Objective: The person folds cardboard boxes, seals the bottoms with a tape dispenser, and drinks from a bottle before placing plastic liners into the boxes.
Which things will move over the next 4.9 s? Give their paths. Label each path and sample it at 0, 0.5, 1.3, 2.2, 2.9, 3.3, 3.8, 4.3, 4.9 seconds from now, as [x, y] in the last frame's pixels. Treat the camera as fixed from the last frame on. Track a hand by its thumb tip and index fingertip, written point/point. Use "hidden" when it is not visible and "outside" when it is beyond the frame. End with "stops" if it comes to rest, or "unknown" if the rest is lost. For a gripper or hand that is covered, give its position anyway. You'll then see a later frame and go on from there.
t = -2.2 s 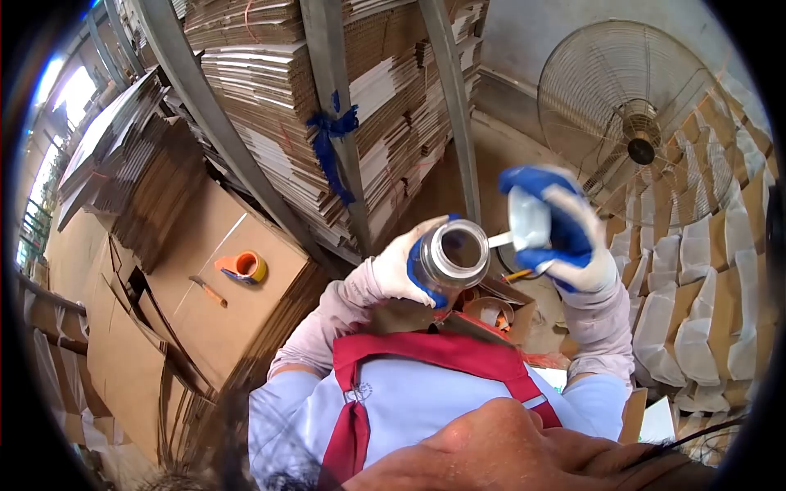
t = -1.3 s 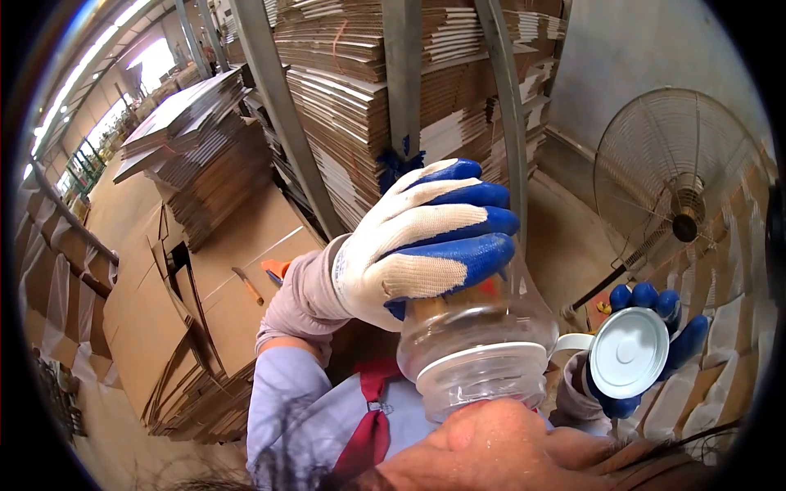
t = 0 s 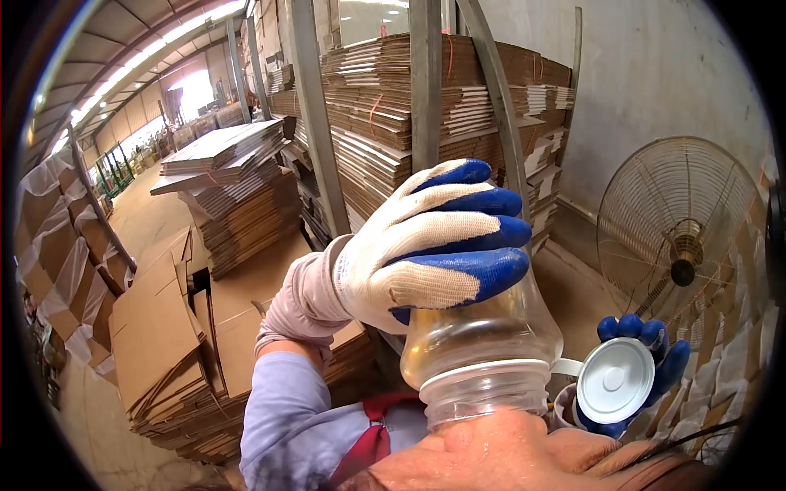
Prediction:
clear plastic drinking bottle: [480, 329] [484, 340] [477, 341] [480, 319] [478, 318] [476, 319] [464, 306] [450, 273] [424, 292]
white tethered bottle lid: [615, 381] [619, 389] [617, 389] [614, 377] [612, 377] [611, 378] [609, 363] [501, 266] [444, 285]
left hand: [448, 309]/[499, 277] [457, 320]/[507, 279] [454, 313]/[499, 284] [458, 298]/[511, 250] [453, 290]/[497, 257] [452, 297]/[497, 261] [446, 280]/[475, 240] [441, 319]/[438, 243] [431, 328]/[427, 268]
right hand: [584, 445]/[683, 340] [605, 447]/[693, 352] [651, 404]/[690, 347] [664, 370]/[673, 325] [661, 378]/[680, 327] [628, 399]/[693, 338] [672, 342]/[625, 318] [498, 295]/[503, 232] [459, 300]/[431, 265]

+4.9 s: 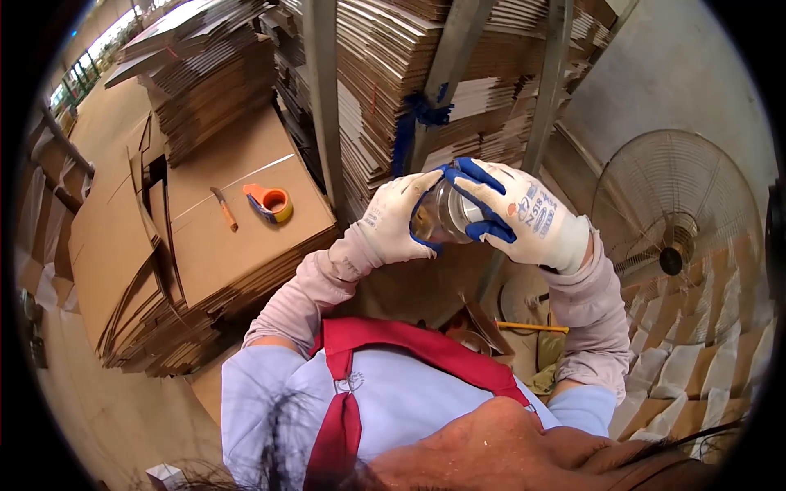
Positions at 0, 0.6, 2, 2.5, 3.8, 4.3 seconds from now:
clear plastic drinking bottle: [442, 211] [422, 223] [327, 248] [208, 263] [95, 254] [95, 254]
white tethered bottle lid: [468, 206] [439, 216] [319, 242] [172, 263] [78, 244] [78, 244]
left hand: [431, 248]/[442, 174] [418, 259]/[408, 191] [333, 282]/[295, 226] [208, 285]/[164, 259] [377, 421]/[384, 426] [359, 466]/[360, 466]
right hand: [480, 228]/[459, 177] [442, 222]/[430, 177] [337, 260]/[291, 222] [182, 270]/[149, 256] [95, 251]/[85, 242] [202, 354]/[194, 349]

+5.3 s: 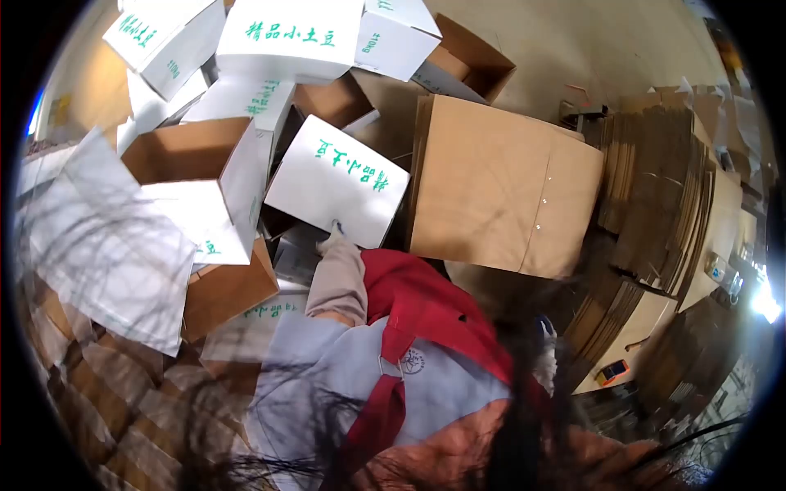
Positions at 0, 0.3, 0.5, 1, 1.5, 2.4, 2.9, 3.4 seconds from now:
white cardboard box with green print: [335, 182] [341, 179] [347, 192] [233, 1] outside outside outside outside
left hand: [332, 218]/[325, 229] [343, 191]/[339, 190] [350, 199]/[340, 194] [158, 62]/[166, 37] [192, 20]/[192, 8] outside outside outside
right hand: [536, 320]/[537, 313] [526, 315]/[524, 308] [526, 300]/[523, 293] [521, 291]/[517, 284] [485, 309]/[484, 301] [464, 175]/[459, 173] [490, 85]/[482, 87] [518, 63]/[519, 62]

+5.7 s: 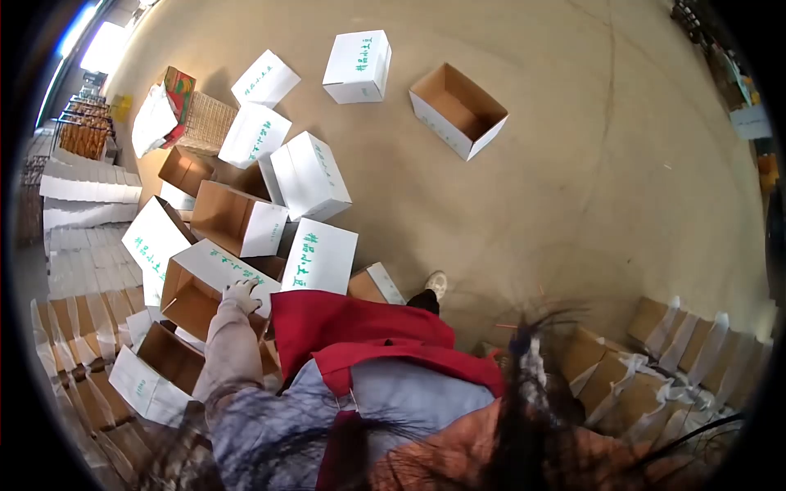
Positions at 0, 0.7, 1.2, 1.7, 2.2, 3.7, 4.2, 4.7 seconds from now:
white cardboard box with green print: [458, 110] [458, 110] [458, 110] [458, 110] [458, 110] [336, 60] [339, 61] [252, 93]
white cardboard box with green print: [357, 66] [357, 66] [357, 66] [357, 66] [357, 66] [220, 165] [212, 171] [201, 173]
left hand: [259, 306]/[254, 281] [307, 260]/[303, 244] [365, 260]/[360, 259] [372, 139]/[364, 137] [472, 166]/[452, 171] [241, 138]/[225, 142] [206, 147]/[199, 147] [164, 81]/[161, 76]
right hand: [513, 329]/[516, 326] [558, 313]/[552, 311] [522, 171]/[518, 172] [523, 95]/[524, 101] [493, 101]/[500, 97] [316, 87]/[316, 81] [337, 76]/[340, 76] [267, 63]/[261, 67]

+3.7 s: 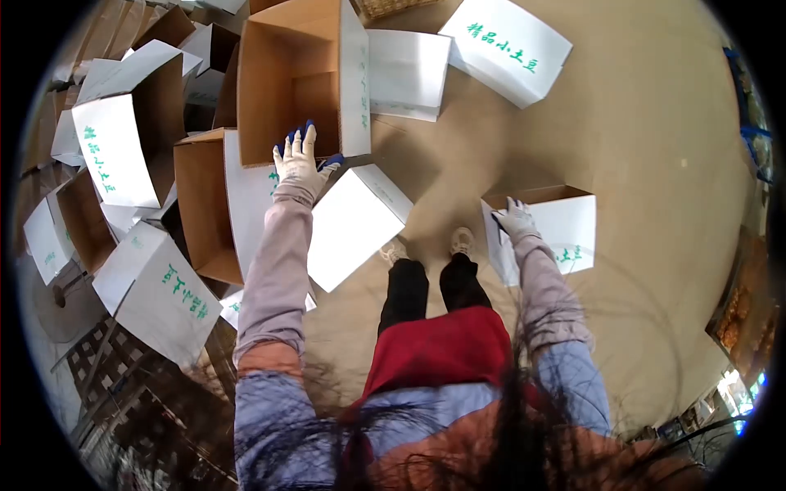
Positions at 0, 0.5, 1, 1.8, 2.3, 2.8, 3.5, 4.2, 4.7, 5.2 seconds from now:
white cardboard box with green print: [543, 233] [540, 234] [416, 209] [318, 215] stops
white cardboard box with green print: [301, 80] [279, 81] [270, 52] stops
white cardboard box with green print: [506, 49] [506, 49] [506, 49] [506, 49] [506, 49] [500, 49] [430, 42] [413, 29] [433, 84] [442, 74]
left hand: [335, 165]/[314, 125] [287, 83]/[279, 65] [144, 471]/[128, 488] unknown
right hand: [492, 214]/[508, 197] [513, 244]/[514, 242] [470, 331]/[461, 315] [386, 205]/[381, 176] [504, 28]/[520, 17] [516, 29]/[530, 17] [396, 54]/[406, 53] unknown

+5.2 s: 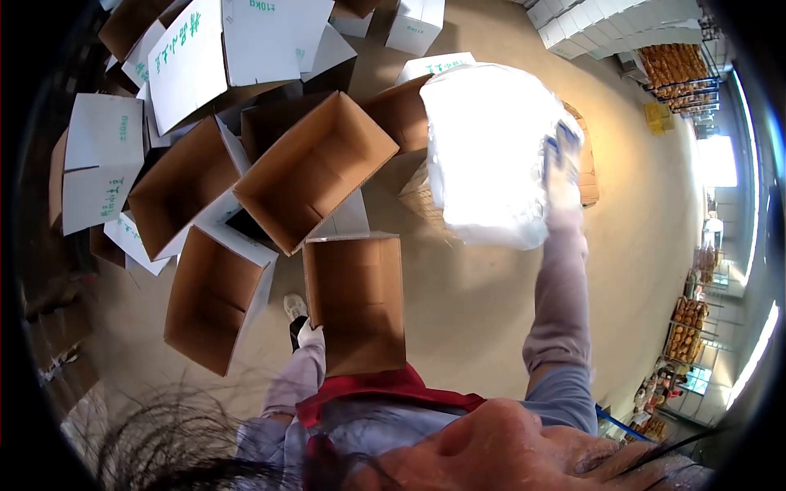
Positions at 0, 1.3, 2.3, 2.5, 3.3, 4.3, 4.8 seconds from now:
white cardboard box with green print: [355, 304] [358, 294] outside stops
clear plastic liner bag: [491, 160] [612, 178] [293, 423] outside [304, 367] [281, 433] [315, 373]
left hand: [322, 325]/[312, 316] [329, 324]/[314, 308] [145, 385]/[150, 369] outside [200, 380]/[217, 353] [166, 414]/[159, 366] [258, 334]/[243, 287]
right hand: [545, 147]/[556, 130] [650, 189]/[642, 168] [527, 475]/[546, 442] unknown

